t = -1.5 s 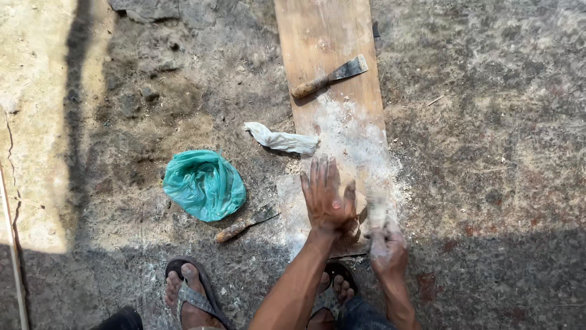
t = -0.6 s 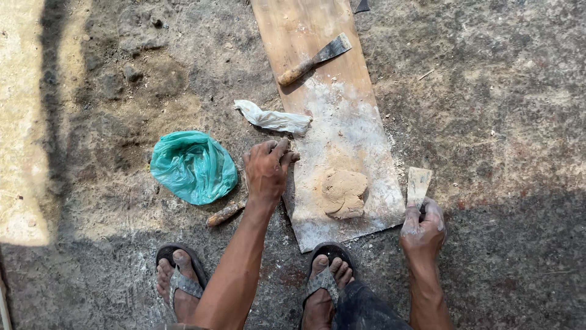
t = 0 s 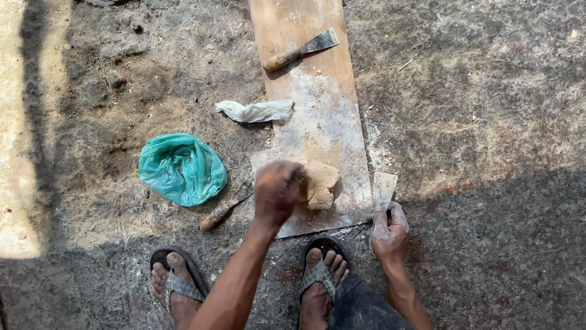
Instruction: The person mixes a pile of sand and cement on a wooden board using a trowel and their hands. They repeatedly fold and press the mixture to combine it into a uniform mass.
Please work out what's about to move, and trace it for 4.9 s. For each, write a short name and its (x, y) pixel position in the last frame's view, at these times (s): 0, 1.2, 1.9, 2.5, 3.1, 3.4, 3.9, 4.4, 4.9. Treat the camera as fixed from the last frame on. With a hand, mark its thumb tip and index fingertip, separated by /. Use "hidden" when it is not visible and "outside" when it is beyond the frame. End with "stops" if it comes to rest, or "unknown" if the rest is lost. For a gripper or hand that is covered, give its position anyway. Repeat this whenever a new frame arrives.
tan lump of putty mixture: (317, 185) (312, 181) (314, 180) (319, 171) (315, 183) stops
putty knife with grey and yellow handle: (383, 197) (350, 222) (335, 201) (348, 206) (369, 227) (369, 235) (353, 232) (323, 226) (343, 200)
left hand: (307, 173)/(304, 173) (296, 225)/(293, 209) (308, 209)/(301, 188) (327, 150)/(317, 127) (312, 159)/(297, 135) (291, 222)/(272, 200) (311, 255)/(305, 229) (310, 243)/(297, 216) (316, 229)/(307, 193)
right hand: (377, 207)/(373, 212) (361, 228)/(357, 224) (354, 234)/(346, 208) (378, 251)/(348, 217) (384, 243)/(378, 236) (383, 245)/(379, 250) (370, 234)/(367, 235) (333, 226)/(333, 228) (337, 221)/(341, 216)

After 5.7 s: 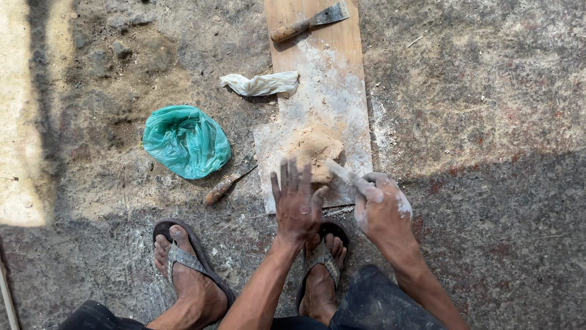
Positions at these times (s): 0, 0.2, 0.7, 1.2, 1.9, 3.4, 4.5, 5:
tan lump of putty mixture: (316, 154) (316, 154) (316, 155) (317, 142) (327, 160) (344, 168) (350, 167) (353, 161)
putty knife with grey and yellow handle: (348, 177) (354, 152) (348, 153) (348, 161) (351, 191) (375, 152) (375, 172) (401, 167)
crumpled white rag: (259, 84) (259, 84) (259, 84) (259, 84) (259, 84) (277, 69) (260, 78) (260, 78)
left hand: (324, 188)/(309, 159) (310, 185)/(281, 184) (286, 162)/(296, 173) (334, 106)/(291, 101) (318, 136)/(306, 120) (256, 67)/(268, 54) (377, 144)/(357, 112) (372, 185)/(370, 150)
right hand: (355, 189)/(353, 183) (362, 164)/(364, 157) (359, 166)/(360, 165) (355, 164)/(354, 163) (358, 198)/(356, 202) (386, 176)/(382, 184) (374, 179)/(376, 175) (405, 182)/(400, 184)

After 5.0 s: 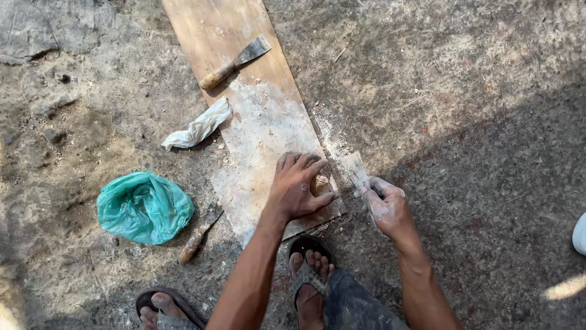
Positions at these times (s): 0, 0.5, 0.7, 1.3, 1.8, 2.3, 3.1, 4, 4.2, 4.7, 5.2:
tan lump of putty mixture: (313, 182) (291, 226) (264, 213) (278, 217) (266, 195) (279, 198) (275, 187) (273, 219) (277, 221) (276, 226) (276, 196)
putty knife with grey and yellow handle: (358, 177) (337, 195) (337, 190) (310, 203) (299, 196) (298, 189) (328, 190) (322, 180) (324, 181) (310, 224) (310, 190)
left hand: (335, 201)/(326, 167) (290, 247)/(290, 216) (273, 220)/(257, 200) (258, 215)/(249, 212) (254, 187)/(250, 178) (288, 179)/(265, 168) (282, 192)/(262, 159) (271, 213)/(258, 189) (273, 199)/(253, 183) (286, 216)/(254, 211) (281, 167)/(262, 148)
right hand: (365, 190)/(362, 193) (340, 206)/(341, 200) (337, 201)/(340, 193) (303, 208)/(314, 200) (292, 192)/(291, 202) (291, 188)/(295, 204) (329, 190)/(325, 196) (326, 185)/(321, 194) (324, 186)/(322, 199) (297, 220)/(300, 240) (300, 186)/(300, 198)

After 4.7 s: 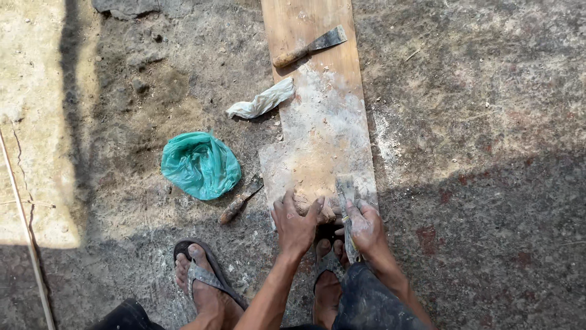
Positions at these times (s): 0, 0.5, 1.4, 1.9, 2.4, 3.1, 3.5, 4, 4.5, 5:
tan lump of putty mixture: (311, 207) (319, 178) (293, 161) (308, 153) (323, 179) (318, 169) (340, 166) (337, 165) (310, 197) (324, 187)
putty knife with grey and yellow handle: (348, 209) (353, 179) (355, 185) (352, 184) (350, 184) (349, 183) (361, 175) (364, 186) stops
left hand: (324, 199)/(293, 189) (330, 151)/(315, 130) (266, 139)/(280, 145) (303, 130)/(290, 136) (323, 161)/(321, 149) (296, 158)/(291, 161) (360, 150)/(346, 147) (338, 137)/(337, 132) (329, 195)/(305, 167) (332, 181)/(331, 168)
right hand: (337, 202)/(335, 223) (345, 173)/(341, 185) (361, 177)/(355, 184) (359, 176)/(352, 184) (360, 173)/(352, 184) (345, 174)/(340, 185) (354, 169)/(347, 182) (363, 182)/(357, 179) (369, 180)/(360, 189) (367, 181)/(357, 189)

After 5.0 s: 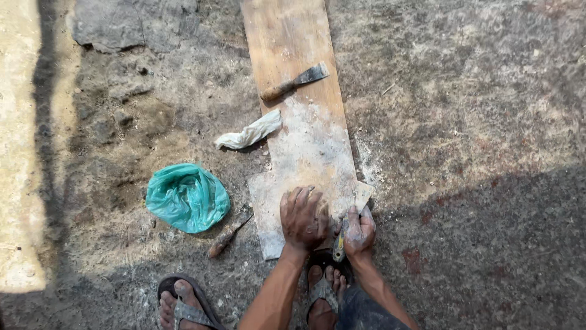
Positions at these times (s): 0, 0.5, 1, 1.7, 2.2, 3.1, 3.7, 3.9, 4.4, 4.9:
tan lump of putty mixture: (316, 214) (316, 220) (308, 214) (297, 206) (318, 232) (300, 207) (315, 190) (312, 205) (333, 214) (321, 214)
putty knife with grey and yellow handle: (353, 213) (354, 215) (356, 214) (352, 215) (350, 214) (349, 218) (348, 213) (349, 215) (357, 203) (364, 221)
left hand: (323, 208)/(321, 194) (309, 209)/(291, 198) (314, 198)/(308, 191) (292, 176)/(280, 154) (327, 232)/(322, 218) (316, 199)/(300, 179) (334, 185)/(314, 164) (298, 184)/(292, 173) (338, 196)/(339, 220) (308, 198)/(321, 199)
right hand: (356, 204)/(347, 213) (351, 208)/(342, 212) (356, 208)/(343, 213) (351, 208)/(340, 217) (346, 208)/(340, 218) (347, 207)/(339, 219) (348, 203)/(343, 216) (344, 210)/(337, 217) (350, 204)/(345, 209) (362, 213)/(350, 220)

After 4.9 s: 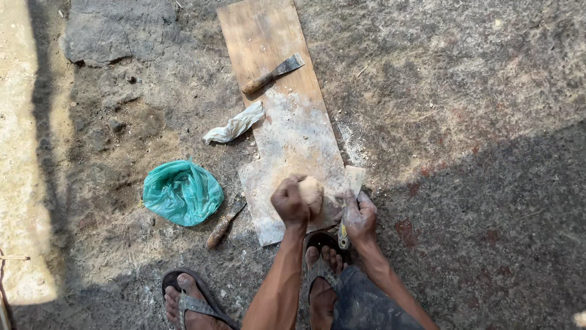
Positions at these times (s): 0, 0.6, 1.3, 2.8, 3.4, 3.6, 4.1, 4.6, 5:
tan lump of putty mixture: (309, 194) (303, 175) (294, 184) (305, 190) (310, 175) (313, 176) (324, 183) (276, 189) (275, 183)
putty knife with grey and yellow handle: (351, 197) (347, 190) (340, 190) (347, 190) (349, 182) (348, 181) (366, 193) (360, 195) (359, 197)
left hand: (294, 180)/(308, 180) (313, 161)/(293, 147) (312, 185)/(296, 161) (294, 183)/(289, 183) (319, 162)/(311, 150) (312, 159)/(305, 139) (347, 177)/(320, 152) (293, 175)/(263, 162) (303, 177)/(268, 154)
right hand: (348, 189)/(337, 198) (341, 185)/(331, 190) (338, 184)/(332, 196) (352, 186)/(343, 192) (343, 182)/(339, 190) (343, 180)/(339, 187) (362, 194)/(355, 203) (370, 194)/(364, 206) (359, 198)/(352, 205)

